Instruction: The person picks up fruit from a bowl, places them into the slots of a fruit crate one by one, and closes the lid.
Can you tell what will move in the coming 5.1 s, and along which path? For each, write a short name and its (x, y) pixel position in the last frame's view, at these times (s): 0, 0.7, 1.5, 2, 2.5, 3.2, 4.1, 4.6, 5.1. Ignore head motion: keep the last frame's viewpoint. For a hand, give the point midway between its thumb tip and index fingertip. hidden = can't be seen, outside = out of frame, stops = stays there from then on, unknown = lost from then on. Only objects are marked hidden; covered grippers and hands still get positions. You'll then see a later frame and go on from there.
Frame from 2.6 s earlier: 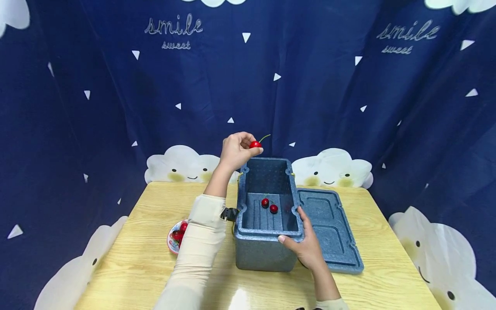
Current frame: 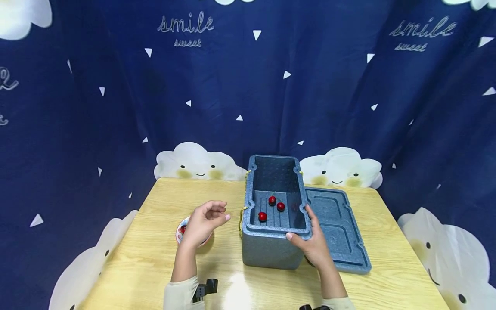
red cherry: hidden hidden hidden hidden hidden hidden (203, 228) (205, 224) (210, 215)
left hand: (231, 211) (218, 225) (202, 232) (200, 235) (205, 231) (208, 229) (206, 229) (209, 225) (214, 216)

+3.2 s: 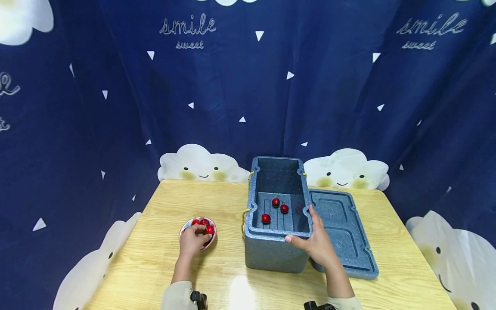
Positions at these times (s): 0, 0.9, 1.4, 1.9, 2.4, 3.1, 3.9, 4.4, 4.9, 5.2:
red cherry: hidden (205, 230) (208, 226) (213, 217) (218, 207) (229, 186) (244, 159) (252, 151) (265, 146) (276, 150)
left hand: (210, 232) (208, 232) (211, 228) (216, 219) (222, 208) (232, 187) (245, 161) (253, 153) (268, 147) (280, 151)

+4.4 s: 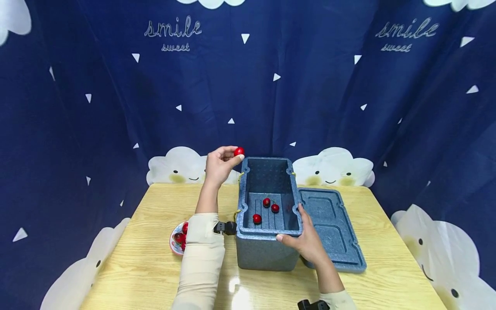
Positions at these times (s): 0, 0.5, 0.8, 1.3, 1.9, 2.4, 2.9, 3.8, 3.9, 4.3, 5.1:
red cherry: (239, 152) (253, 147) (264, 150) (273, 166) (272, 181) (265, 222) stops
left hand: (242, 154) (256, 148) (268, 151) (275, 169) (273, 181) (275, 181) (274, 178) (258, 191) (257, 193) (252, 200) (243, 219)

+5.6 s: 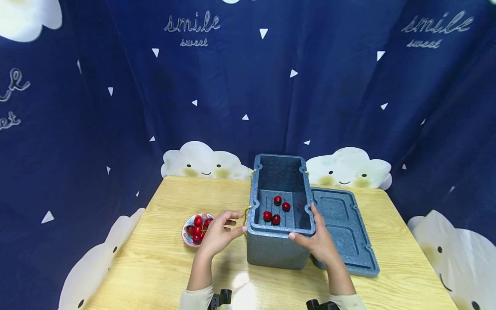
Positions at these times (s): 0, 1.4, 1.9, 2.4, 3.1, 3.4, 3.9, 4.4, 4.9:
left hand: (248, 222) (211, 227) (205, 226) (201, 224) (207, 221) (208, 221) (211, 221) (215, 225) (214, 225)

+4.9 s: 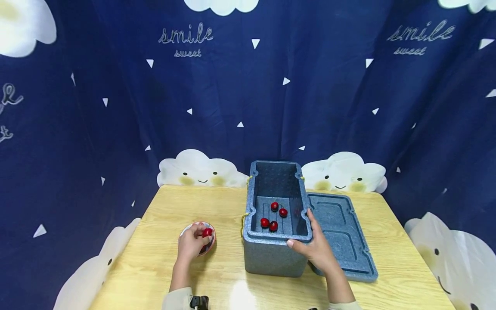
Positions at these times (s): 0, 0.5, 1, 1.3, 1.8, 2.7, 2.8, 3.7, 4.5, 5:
red cherry: (207, 232) (210, 229) (213, 223) (212, 217) (219, 206) (231, 168) (232, 165) (259, 155) (269, 177) (268, 182)
left hand: (210, 233) (214, 231) (217, 223) (216, 217) (223, 206) (234, 169) (235, 166) (262, 156) (273, 178) (271, 182)

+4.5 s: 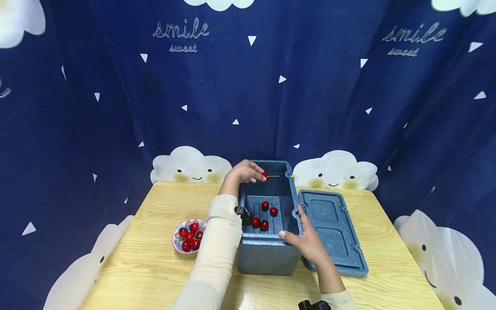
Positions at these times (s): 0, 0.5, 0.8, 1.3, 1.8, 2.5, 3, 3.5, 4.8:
red cherry: (264, 175) (263, 179) (263, 179) (276, 221) stops
left hand: (267, 176) (266, 180) (266, 180) (267, 177) (260, 183) (248, 198) (232, 202) (213, 210) (190, 238)

